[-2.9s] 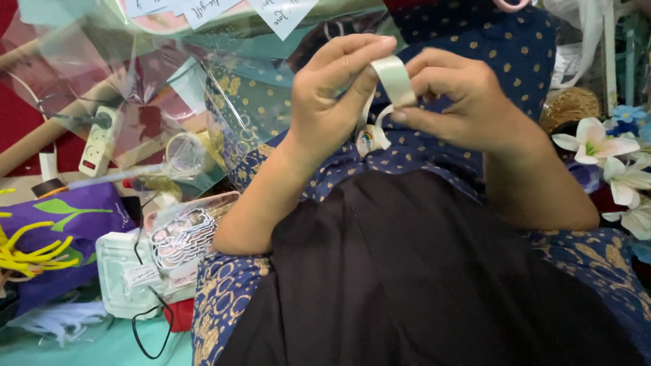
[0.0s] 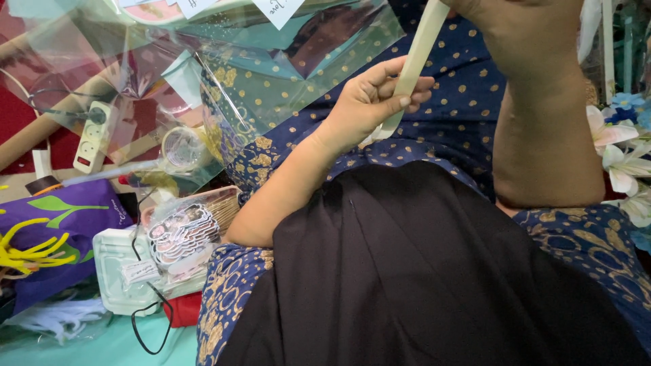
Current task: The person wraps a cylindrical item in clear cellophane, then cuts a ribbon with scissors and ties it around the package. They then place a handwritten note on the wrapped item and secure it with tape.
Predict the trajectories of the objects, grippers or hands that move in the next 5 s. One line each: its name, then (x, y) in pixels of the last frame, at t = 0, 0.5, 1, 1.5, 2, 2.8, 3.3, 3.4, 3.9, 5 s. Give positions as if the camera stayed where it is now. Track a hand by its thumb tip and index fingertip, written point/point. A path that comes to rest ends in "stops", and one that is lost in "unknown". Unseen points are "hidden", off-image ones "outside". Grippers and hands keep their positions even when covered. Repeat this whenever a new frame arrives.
cream satin ribbon strip: (422, 43) (388, 39) (379, 34) (379, 25) (381, 32) (423, 58) (430, 54) (430, 57) (440, 63) outside
pink-handled scissors: outside outside outside hidden (558, 92) outside (583, 55) (620, 53) (641, 41) (484, 95)
left hand: (410, 100)/(418, 60) (397, 95)/(397, 55) (392, 93)/(389, 41) (390, 96)/(390, 35) (387, 108)/(396, 53) (372, 130)/(390, 94) (375, 129)/(392, 95) (378, 132)/(398, 99) (389, 141)/(411, 108) (390, 9)/outside

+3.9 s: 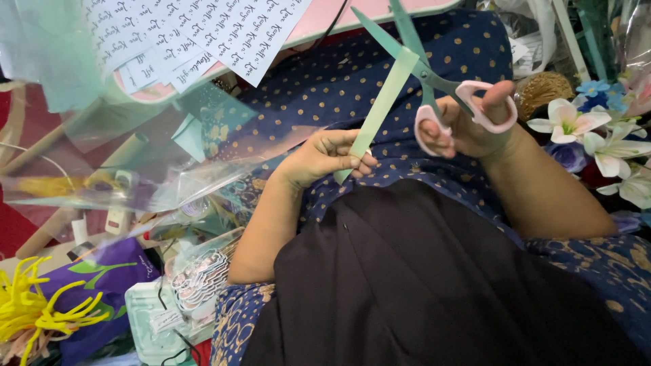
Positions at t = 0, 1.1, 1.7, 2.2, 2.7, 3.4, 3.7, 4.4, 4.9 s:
cream satin ribbon strip: (390, 89) (325, 45) (350, 43) (353, 46) (359, 64) (371, 73) (374, 76) (373, 71) (374, 70)
pink-handled scissors: (431, 79) (401, 120) (388, 114) (393, 117) (392, 127) (402, 128) (397, 128) stops
left hand: (360, 164)/(374, 131) (334, 55)/(328, 24) (355, 59)/(354, 21) (358, 65)/(361, 27) (363, 84)/(368, 48) (372, 93)/(380, 58) (378, 94)/(383, 62) (378, 90)/(381, 55) (379, 89)/(384, 55)
right hand: (511, 88)/(428, 135) (416, 158)/(433, 118) (422, 137)/(431, 106) (429, 155)/(433, 113) (428, 139)/(442, 129) (442, 158)/(420, 145) (438, 158)/(418, 149) (434, 158)/(420, 151) (433, 155)/(418, 153)

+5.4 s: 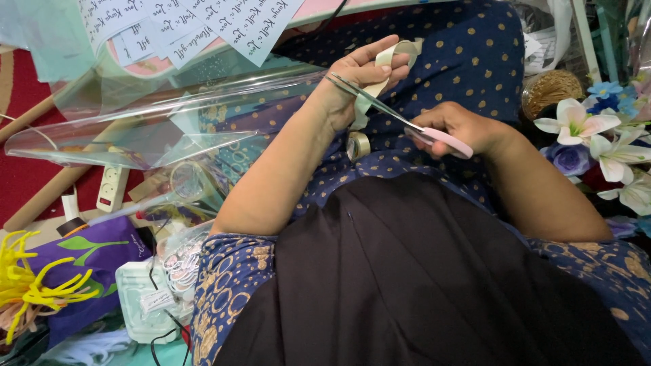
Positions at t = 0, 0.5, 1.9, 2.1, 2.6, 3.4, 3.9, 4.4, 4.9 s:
cream satin ribbon strip: (387, 56) (389, 56) (375, 42) (314, 18) (329, 35) (382, 58) (413, 8) outside outside
pink-handled scissors: (403, 120) (398, 122) (416, 134) (444, 119) (444, 113) (415, 128) stops
clear cellophane sheet: (165, 117) (165, 117) (165, 117) (165, 117) (165, 117) (165, 117) (165, 117) (165, 117) (150, 121)
left hand: (391, 77)/(397, 39) (393, 77)/(399, 40) (383, 64)/(383, 21) (323, 33)/outside (354, 96)/(323, 43) (380, 117)/(384, 85) (367, 102)/(321, 51) (105, 136)/(34, 149) (144, 86)/(75, 69)
right hand: (436, 152)/(424, 150) (430, 153)/(409, 151) (439, 173)/(429, 156) (468, 142)/(464, 137) (484, 118)/(483, 132) (386, 90)/(379, 90) outside (349, 11)/outside (340, 81)/(300, 92)

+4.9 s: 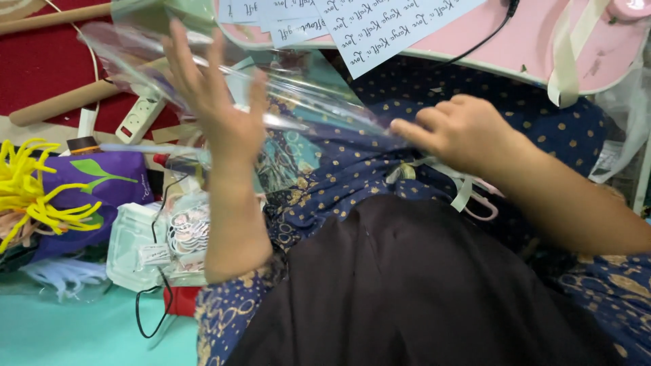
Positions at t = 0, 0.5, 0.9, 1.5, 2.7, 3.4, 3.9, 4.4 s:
cream satin ribbon strip: (565, 56) (565, 56) (565, 56) (565, 56) (565, 56) (572, 35) (599, 30) (590, 27)
clear cellophane sheet: (249, 100) (278, 112) (294, 99) (302, 84) (320, 39) (280, 47) stops
left hand: (262, 66)/(212, 29) (301, 73)/(292, 24) (270, 52)/outside (338, 51)/(317, 6) (348, 10)/outside (356, 16)/outside outside outside
right hand: (435, 128)/(397, 125) (395, 192)/(391, 197) (399, 214)/(420, 204) (445, 123)/(439, 121) (595, 31)/(617, 19) (561, 26)/(568, 36) outside outside

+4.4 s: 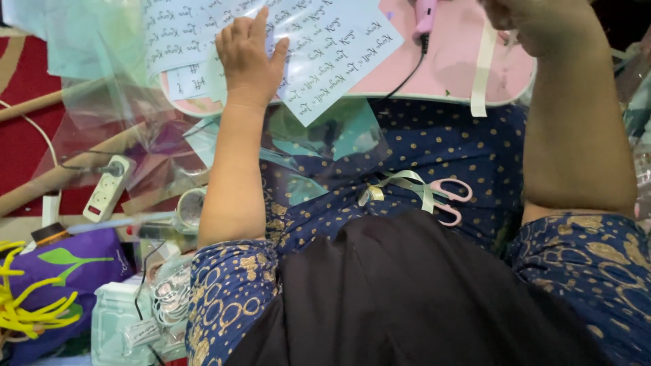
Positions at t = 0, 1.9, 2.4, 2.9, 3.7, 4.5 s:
cream satin ribbon strip: (487, 43) (341, 30) (356, 29) (373, 27) (433, 37) (434, 38)
left hand: (283, 38)/(263, 9) (301, 59)/(298, 27) (301, 56)/(303, 41) (300, 55)/(302, 39) (305, 54)/(303, 34) (313, 62)/(302, 30)
right hand: (493, 3)/(504, 9) (349, 24)/(343, 13) unknown

